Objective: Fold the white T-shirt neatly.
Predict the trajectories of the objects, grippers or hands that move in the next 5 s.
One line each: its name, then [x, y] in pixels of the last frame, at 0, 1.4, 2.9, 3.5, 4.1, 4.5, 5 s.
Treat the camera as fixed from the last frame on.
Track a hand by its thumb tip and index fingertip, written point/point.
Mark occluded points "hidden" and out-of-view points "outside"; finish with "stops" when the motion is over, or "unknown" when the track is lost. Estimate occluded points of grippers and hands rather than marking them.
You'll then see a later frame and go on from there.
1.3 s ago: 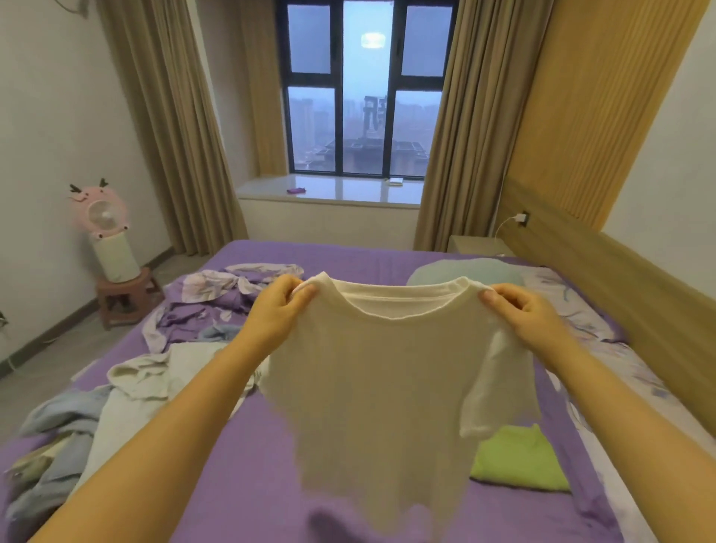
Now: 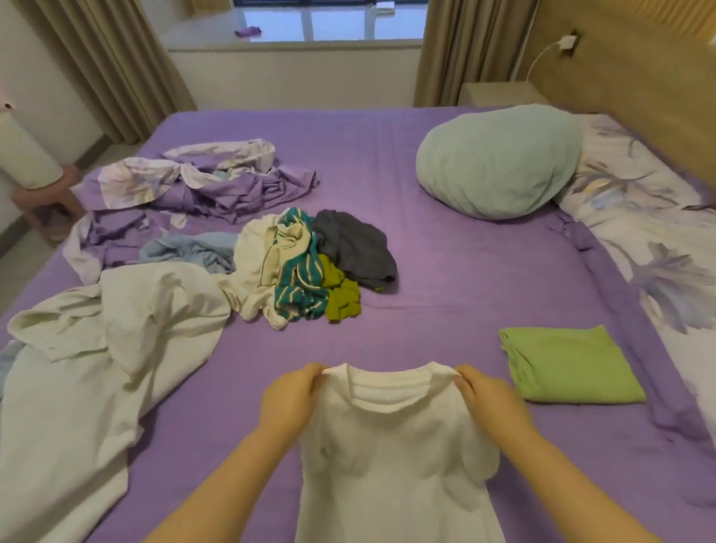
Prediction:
white T-shirt: [397, 487] [401, 414] [405, 447] [403, 458] [401, 471] [405, 472] [402, 477]
left hand: [317, 373]/[327, 365] [429, 366]/[427, 343] [476, 424]/[484, 425] [491, 451]/[502, 427] outside/[426, 515] outside/[320, 514] outside
right hand: [455, 372]/[455, 377] [479, 353]/[481, 353] [477, 471]/[484, 467] outside outside outside outside

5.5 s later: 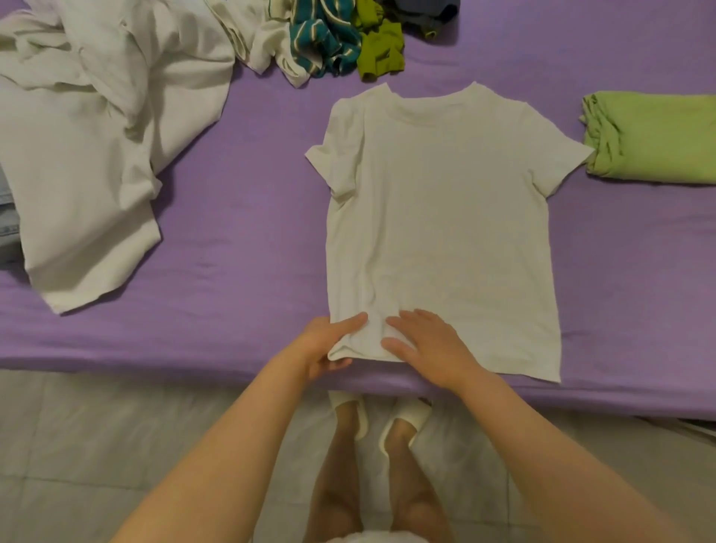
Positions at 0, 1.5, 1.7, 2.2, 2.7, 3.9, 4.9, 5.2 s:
white T-shirt: [442, 230] [438, 214] [434, 203] [423, 196] [428, 188] [432, 221] stops
left hand: [367, 319]/[362, 331] [329, 147]/[310, 137] [319, 128]/[317, 132] [301, 119]/[286, 112] [290, 122]/[287, 127] [463, 166]/[456, 136] [463, 141]/[467, 108] [495, 152]/[508, 148]
right hand: [384, 341]/[387, 315] [360, 145]/[348, 126] [351, 135]/[350, 106] [328, 140]/[338, 114] [321, 167]/[334, 143] [491, 147]/[491, 132] [523, 124]/[520, 109] [499, 189]/[501, 174]

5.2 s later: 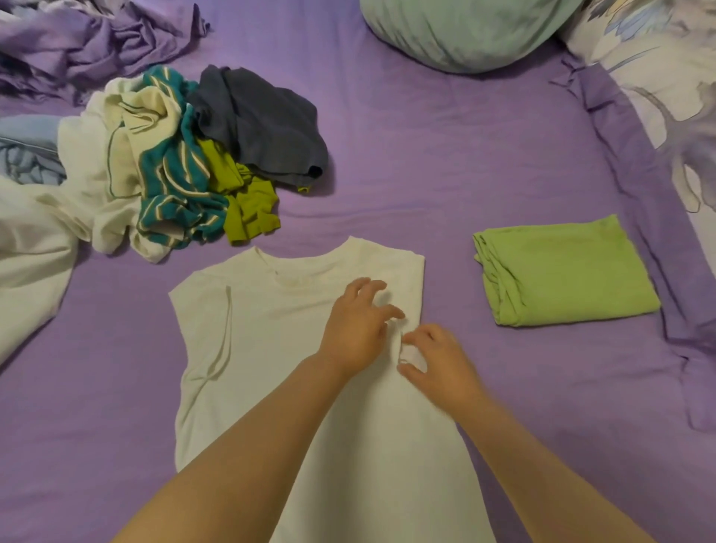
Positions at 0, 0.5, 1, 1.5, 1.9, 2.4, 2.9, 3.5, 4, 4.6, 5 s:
white T-shirt: [319, 414] [320, 418] [325, 424] [331, 431] [327, 444] [324, 450] [320, 441] [306, 371] [309, 342] [307, 330] [317, 328]
left hand: [385, 320]/[400, 310] [403, 349]/[397, 353] [359, 362]/[368, 356] [330, 432]/[314, 387] outside/[327, 515] outside [265, 518]/[277, 503] [214, 346]/[244, 336] [232, 270]/[239, 267] [272, 286]/[283, 277] [296, 302]/[274, 266]
right hand: [399, 361]/[401, 338] [415, 356]/[413, 346] [437, 380]/[418, 360] [376, 393]/[382, 342] outside/[350, 521] outside [359, 501]/[366, 491] [356, 332]/[365, 333] [358, 261]/[377, 268] [343, 299]/[326, 278] [392, 257]/[402, 241]

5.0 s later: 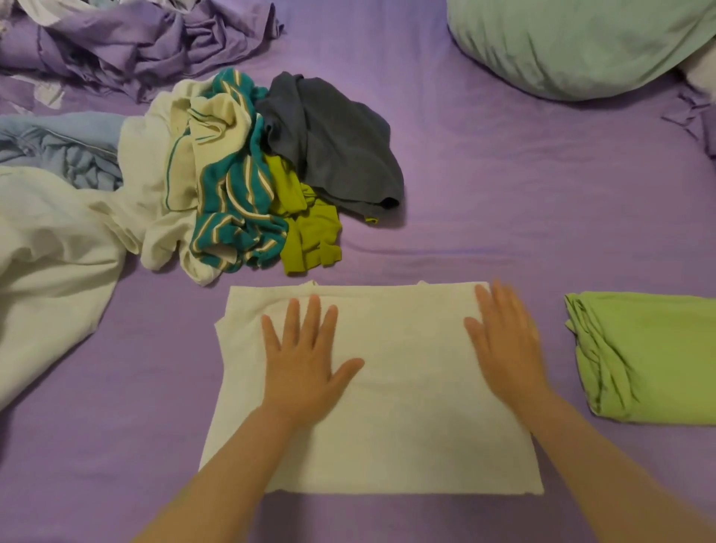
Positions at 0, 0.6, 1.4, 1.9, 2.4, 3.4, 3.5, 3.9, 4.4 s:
white T-shirt: [375, 386] [344, 387] [333, 373] [347, 368] [337, 373] [395, 322] [430, 322] [593, 341] [597, 354]
left hand: [355, 353]/[332, 306] [474, 378]/[456, 332] [393, 390]/[372, 342] [358, 410]/[328, 361] [215, 455]/[216, 436] [280, 322]/[289, 325] [334, 294]/[340, 301] [597, 272]/[609, 284] [654, 332]/[651, 282]
right hand: [471, 314]/[479, 293] [490, 322]/[506, 304] [396, 342]/[341, 317] [396, 324]/[382, 312] [230, 337]/[220, 328] [437, 276]/[453, 278] [506, 275]/[518, 280] outside outside

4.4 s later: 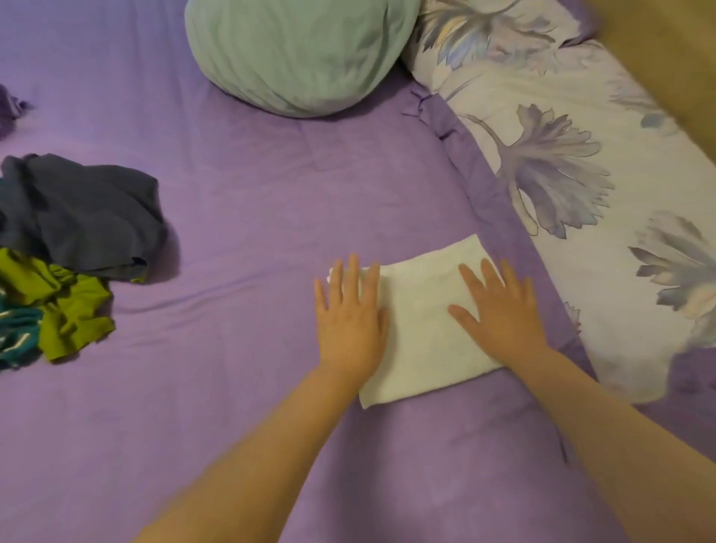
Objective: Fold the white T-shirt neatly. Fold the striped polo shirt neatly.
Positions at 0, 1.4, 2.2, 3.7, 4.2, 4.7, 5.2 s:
white T-shirt: [427, 321] [456, 297] stops
green striped polo shirt: [17, 334] [17, 334] outside hidden hidden hidden hidden
left hand: [381, 308]/[368, 267] outside outside unknown
right hand: [451, 303]/[465, 262] [23, 282]/[32, 248] outside unknown

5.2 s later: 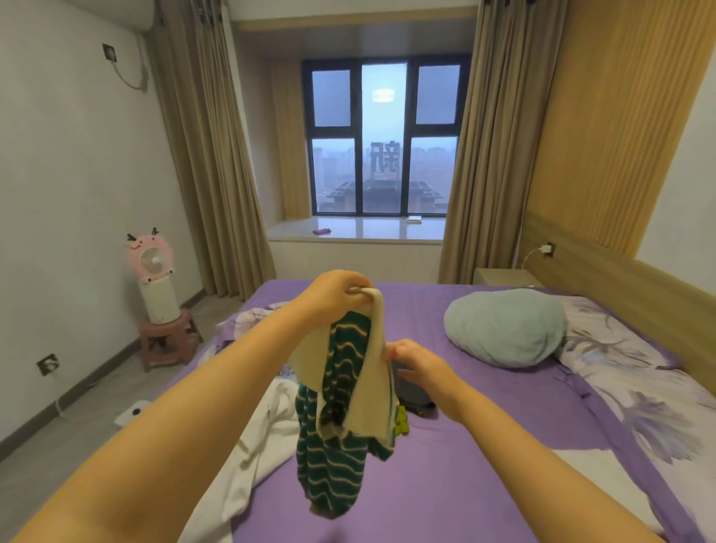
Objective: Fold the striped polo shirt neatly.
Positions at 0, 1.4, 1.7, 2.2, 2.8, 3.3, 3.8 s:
green striped polo shirt: [341, 409] outside outside outside [449, 519] [439, 513] [437, 512]
left hand: [370, 291]/[374, 293] [434, 487]/[447, 489] [479, 492]/[468, 514] [448, 472]/[438, 449] [408, 445]/[403, 449] [401, 468]/[401, 470] [393, 456]/[389, 448]
right hand: [385, 357]/[375, 360] [600, 457]/[577, 448] [610, 491]/[599, 501] [527, 470]/[529, 487] [467, 459]/[470, 471] [465, 463]/[470, 465] [463, 450]/[465, 449]

